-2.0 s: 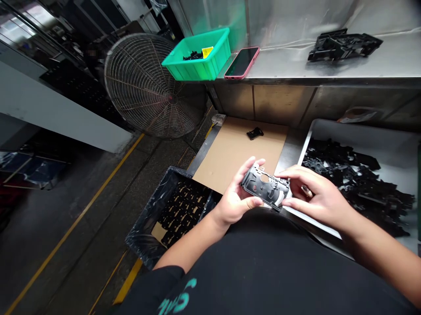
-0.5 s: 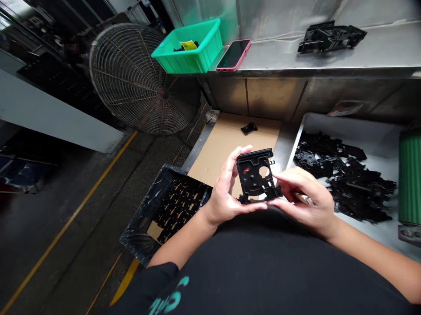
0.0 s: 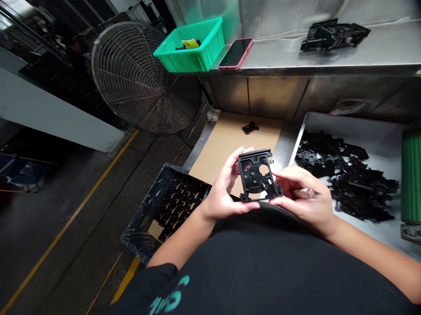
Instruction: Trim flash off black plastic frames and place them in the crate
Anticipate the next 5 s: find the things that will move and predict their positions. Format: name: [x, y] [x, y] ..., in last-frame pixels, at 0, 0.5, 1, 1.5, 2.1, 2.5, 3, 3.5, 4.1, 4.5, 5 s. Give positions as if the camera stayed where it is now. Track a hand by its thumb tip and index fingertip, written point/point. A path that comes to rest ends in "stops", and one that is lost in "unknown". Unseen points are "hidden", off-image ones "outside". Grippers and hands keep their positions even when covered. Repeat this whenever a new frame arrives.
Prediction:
black plastic frame: [257, 176] [261, 168] [264, 169] [268, 170] [271, 168] [270, 172] [269, 176] [260, 183] [248, 192] [243, 190] [201, 190]
trimming knife: [306, 192] [296, 171] [308, 177] [314, 187] [302, 195] [302, 206] [321, 187] [311, 194] [306, 205] [323, 233] [232, 197]
left hand: [262, 210]/[243, 150] [260, 172]/[256, 171] [265, 183]/[256, 161] [268, 203]/[252, 147] [279, 213]/[256, 143] [274, 222]/[255, 149] [273, 226]/[253, 154] [263, 241]/[241, 160] [245, 251]/[225, 165] [242, 253]/[219, 165] [207, 231]/[183, 173]
right hand: [269, 199]/[271, 173] [268, 173]/[274, 172] [276, 181]/[277, 172] [280, 192]/[282, 176] [277, 195]/[271, 165] [274, 198]/[271, 183] [293, 203]/[295, 172] [284, 218]/[279, 186] [268, 228]/[268, 205] [269, 216]/[270, 212] [215, 208]/[212, 199]

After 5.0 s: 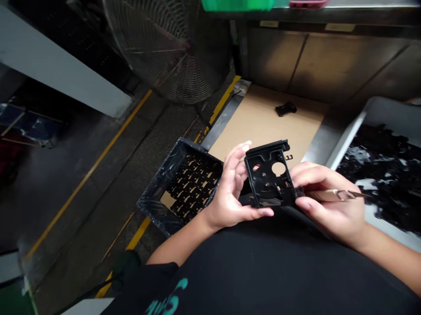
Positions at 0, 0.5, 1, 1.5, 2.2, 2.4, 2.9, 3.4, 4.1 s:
black plastic frame: [270, 177] [160, 184] [110, 198] [104, 201] [165, 201] [170, 203] stops
black plastic frame: hidden hidden hidden hidden [163, 207] [163, 207] [163, 207] [163, 207] [151, 163]
trimming knife: [334, 195] [187, 181] [134, 192] [126, 195] [179, 196] [186, 199] [188, 195] [192, 195] hidden
left hand: [274, 229]/[242, 151] [175, 198]/[162, 177] [125, 210]/[117, 191] [129, 207]/[113, 192] [174, 201]/[169, 195] [173, 201]/[171, 199] [179, 208]/[176, 203] [181, 212]/[177, 207] [202, 187]/[191, 167]
right hand: [291, 203]/[291, 191] [179, 179]/[185, 184] [126, 188]/[138, 193] [121, 194]/[128, 202] [173, 202]/[178, 204] [179, 204]/[185, 207] [181, 200]/[187, 203] [184, 198]/[190, 202] unknown

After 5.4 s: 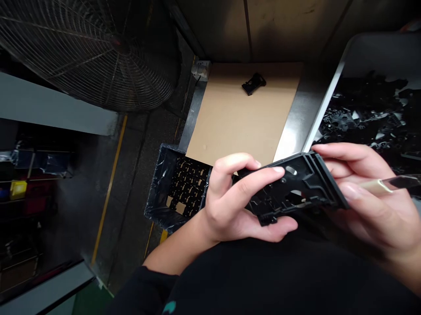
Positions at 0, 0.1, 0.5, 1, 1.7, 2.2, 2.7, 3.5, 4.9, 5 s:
black plastic frame: [293, 187] [293, 190] [290, 199] [278, 201] [263, 193] [247, 192] [237, 197] [247, 216] [134, 221] [127, 221]
trimming knife: [380, 186] [379, 188] [373, 197] [354, 195] [330, 181] [303, 174] [289, 180] [313, 189] [189, 200] [177, 201]
left hand: [296, 222]/[278, 175] [296, 225]/[275, 182] [299, 240]/[257, 203] [293, 245]/[248, 212] [288, 231]/[248, 177] [269, 201]/[252, 168] [271, 203]/[251, 166] [269, 235]/[243, 179] [176, 244]/[138, 208] [168, 243]/[130, 210]
right hand: [337, 184]/[320, 151] [337, 185]/[318, 151] [339, 197]/[319, 157] [326, 197]/[305, 159] [302, 175]/[284, 152] [284, 166]/[270, 156] [269, 173]/[260, 163] [286, 184]/[275, 163] [183, 197]/[177, 185] [173, 198]/[167, 187]

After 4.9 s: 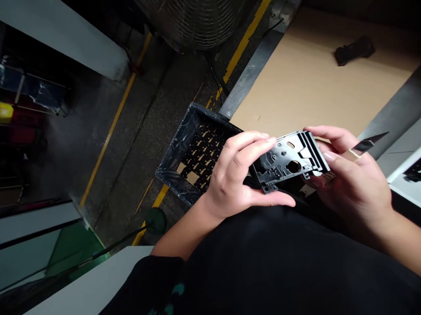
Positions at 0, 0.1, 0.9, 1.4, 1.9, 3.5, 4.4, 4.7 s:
black plastic frame: [288, 160] [263, 159] [191, 166] [167, 156] [183, 150] [191, 183] [190, 177] [190, 177]
trimming knife: [352, 155] [323, 153] [214, 159] [194, 149] [215, 143] [227, 181] [268, 131] [348, 59]
left hand: [298, 212]/[282, 144] [276, 207]/[255, 145] [201, 175]/[193, 156] [184, 171]/[162, 146] [202, 171]/[178, 133] [196, 181]/[193, 177] [194, 173]/[192, 172] [205, 171]/[205, 170]
right hand: [319, 151]/[308, 133] [295, 150]/[286, 133] [204, 163]/[206, 157] [185, 150]/[188, 142] [204, 144]/[205, 136] [220, 185]/[222, 178] [257, 130]/[259, 131] [327, 59]/[336, 58]

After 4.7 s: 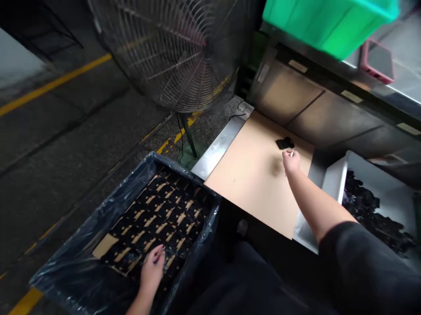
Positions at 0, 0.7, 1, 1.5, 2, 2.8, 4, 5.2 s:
black plastic frame: [285, 144] [313, 162] [401, 222] outside outside hidden hidden hidden
trimming knife: [292, 152] [307, 172] [363, 214] outside outside outside outside outside
left hand: [165, 250]/[163, 247] [266, 225]/[251, 215] [360, 231]/[319, 190] outside/[407, 248] outside/[407, 225] outside outside outside
right hand: [281, 149]/[284, 148] [299, 160]/[291, 157] [362, 216]/[337, 186] outside unknown

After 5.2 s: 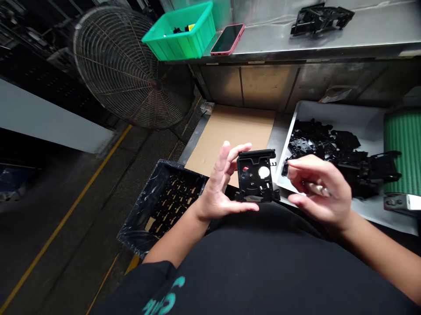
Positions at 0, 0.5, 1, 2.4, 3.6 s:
trimming knife: [316, 188] [306, 192] [310, 193] [300, 181] [305, 189]
left hand: [261, 222]/[227, 144] [268, 216]/[228, 137] [258, 214]/[226, 141] [255, 181]/[250, 160] [256, 191]/[251, 161]
right hand: [284, 196]/[288, 162] [273, 195]/[275, 166] [274, 195]/[278, 168] [270, 185]/[276, 179] [271, 194]/[277, 183]

